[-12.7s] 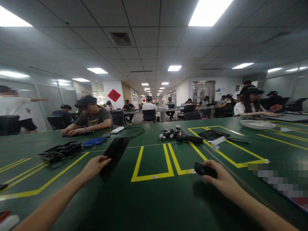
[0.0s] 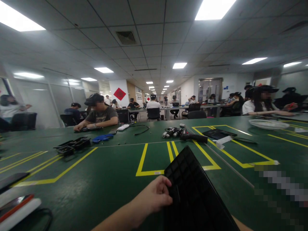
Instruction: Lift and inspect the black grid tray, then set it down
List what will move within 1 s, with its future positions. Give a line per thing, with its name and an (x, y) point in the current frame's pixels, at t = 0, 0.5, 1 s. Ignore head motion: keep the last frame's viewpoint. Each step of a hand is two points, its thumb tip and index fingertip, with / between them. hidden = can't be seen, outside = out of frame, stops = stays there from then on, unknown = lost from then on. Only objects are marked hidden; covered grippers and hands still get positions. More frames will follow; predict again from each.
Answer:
black grid tray: (197, 196) (158, 172) (99, 161)
small black mouse-like device: hidden (202, 180) (215, 171)
left hand: (169, 203)/(170, 188) (147, 172)/(144, 166) (105, 157)/(99, 162)

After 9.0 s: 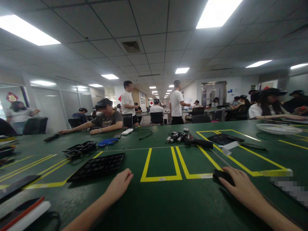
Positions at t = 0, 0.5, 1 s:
black grid tray: (98, 167) (100, 166) (125, 155)
small black mouse-like device: (223, 177) (223, 177) (216, 174)
left hand: (130, 173)/(129, 176) (106, 161)/(100, 164) (124, 160)/(120, 166)
right hand: (221, 176)/(222, 169) (221, 178)/(222, 170) (216, 179)/(213, 169)

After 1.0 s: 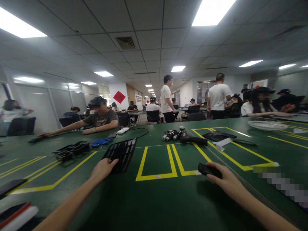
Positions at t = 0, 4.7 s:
black grid tray: (119, 155) (81, 174)
small black mouse-like device: (209, 171) (216, 173)
left hand: (118, 160)/(114, 166) (118, 167)/(125, 161)
right hand: (210, 176)/(207, 166) (215, 176)/(213, 168)

